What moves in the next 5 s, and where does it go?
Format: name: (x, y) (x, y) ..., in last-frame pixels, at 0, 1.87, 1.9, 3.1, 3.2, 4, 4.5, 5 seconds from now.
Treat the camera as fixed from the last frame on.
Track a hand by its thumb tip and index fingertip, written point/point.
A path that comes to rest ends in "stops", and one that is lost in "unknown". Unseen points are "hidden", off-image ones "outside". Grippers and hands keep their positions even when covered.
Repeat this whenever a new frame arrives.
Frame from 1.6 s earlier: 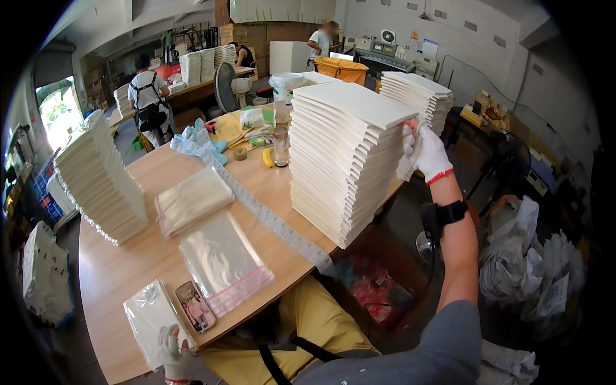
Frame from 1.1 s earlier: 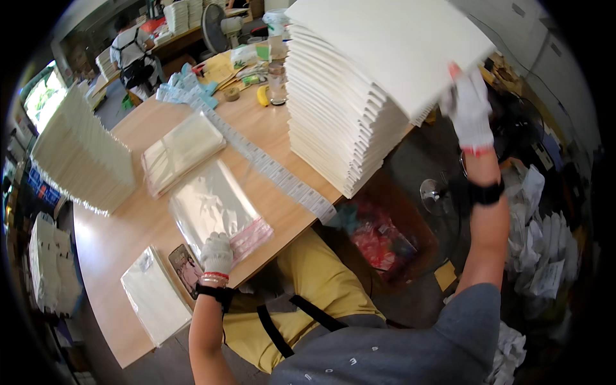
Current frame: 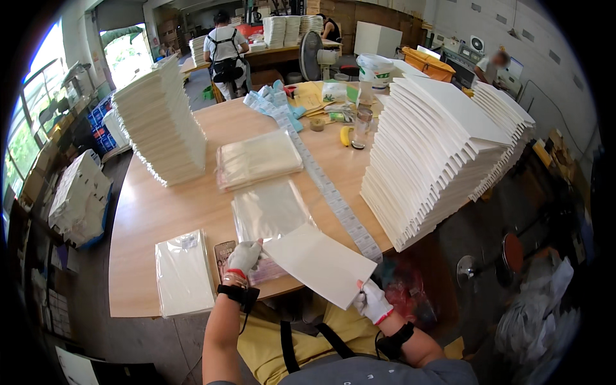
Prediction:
white paper pad: (320, 264) (284, 257) (284, 257) (301, 251) (301, 252) (300, 252) (298, 258) (298, 258)
clear plastic bag: (271, 221) (285, 261) (285, 261) (302, 255) (302, 257) stops
thin adhesive backing strip: hidden hidden hidden (288, 307) (330, 288) hidden hidden hidden
left hand: (257, 244)/(253, 248) (273, 329)/(275, 318) (272, 329)/(273, 320) (282, 308)/(288, 308) (282, 309)/(291, 309) (284, 308)/(282, 308) (272, 302)/(269, 308) (362, 262)/(360, 271)
right hand: (359, 281)/(357, 277) (373, 312)/(374, 311) (372, 314)/(373, 312) (306, 309)/(309, 307) (363, 285)/(367, 284) (348, 285)/(347, 282) (375, 267)/(381, 267) (384, 267)/(382, 262)

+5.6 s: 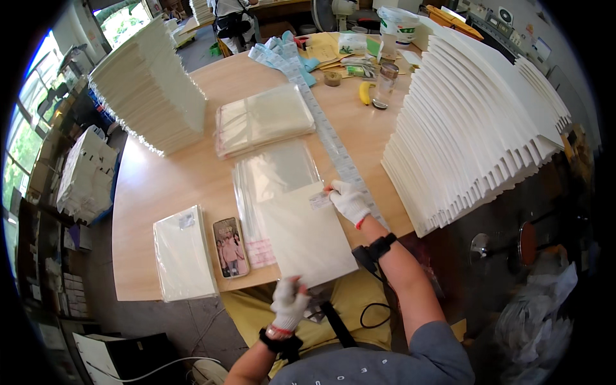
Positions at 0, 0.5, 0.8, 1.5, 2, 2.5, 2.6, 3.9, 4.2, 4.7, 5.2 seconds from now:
white paper pad: (308, 236) (311, 239) (300, 241) (187, 253) stops
clear plastic bag: (308, 237) (311, 240) (301, 242) (187, 254) stops
white paper pad: (505, 85) (505, 85) (505, 85) (505, 85) (505, 85) (502, 84) (506, 83) (343, 253) (346, 246) (336, 258) (315, 223)
clear plastic bag: (272, 183) (272, 183) (272, 183) (272, 183) (272, 183) (272, 183) (272, 183) (282, 197) (279, 197) (311, 230) (318, 226)
small printed sticker label: (319, 199) (314, 197) (308, 202) (192, 215) (186, 220) stops
left hand: (307, 286)/(301, 278) (295, 286)/(296, 281) (277, 290)/(275, 279) (168, 289)/(158, 283) (183, 272)/(170, 257) (212, 283)/(204, 263) (211, 287)/(204, 271) (272, 219)/(270, 212) (278, 229)/(281, 231) (318, 272)/(335, 268) (327, 283)/(324, 276)
right hand: (331, 192)/(329, 191) (328, 191)/(336, 184) (345, 268)/(342, 254) (211, 285)/(214, 276) (565, 162)/(560, 157) (560, 155)/(555, 147) (565, 146)/(560, 140) (395, 266)/(393, 260) (392, 267)/(392, 260) (379, 289)/(378, 280) (354, 264)/(352, 259)

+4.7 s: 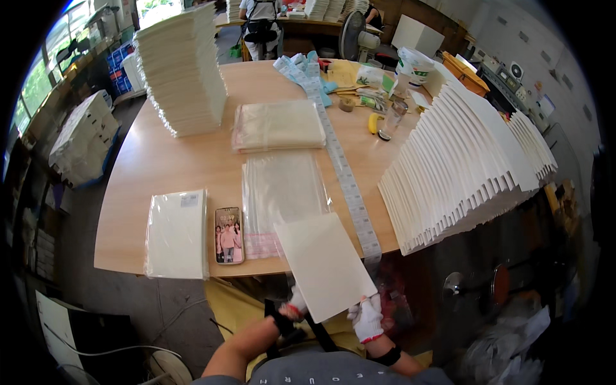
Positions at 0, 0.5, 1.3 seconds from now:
white paper pad: (324, 265) (310, 229) (306, 234)
left hand: (304, 276)/(321, 274) (311, 288)/(308, 282) (272, 288)/(281, 293)
right hand: (361, 298)/(361, 290) (341, 271)/(340, 266) (420, 266)/(417, 271)

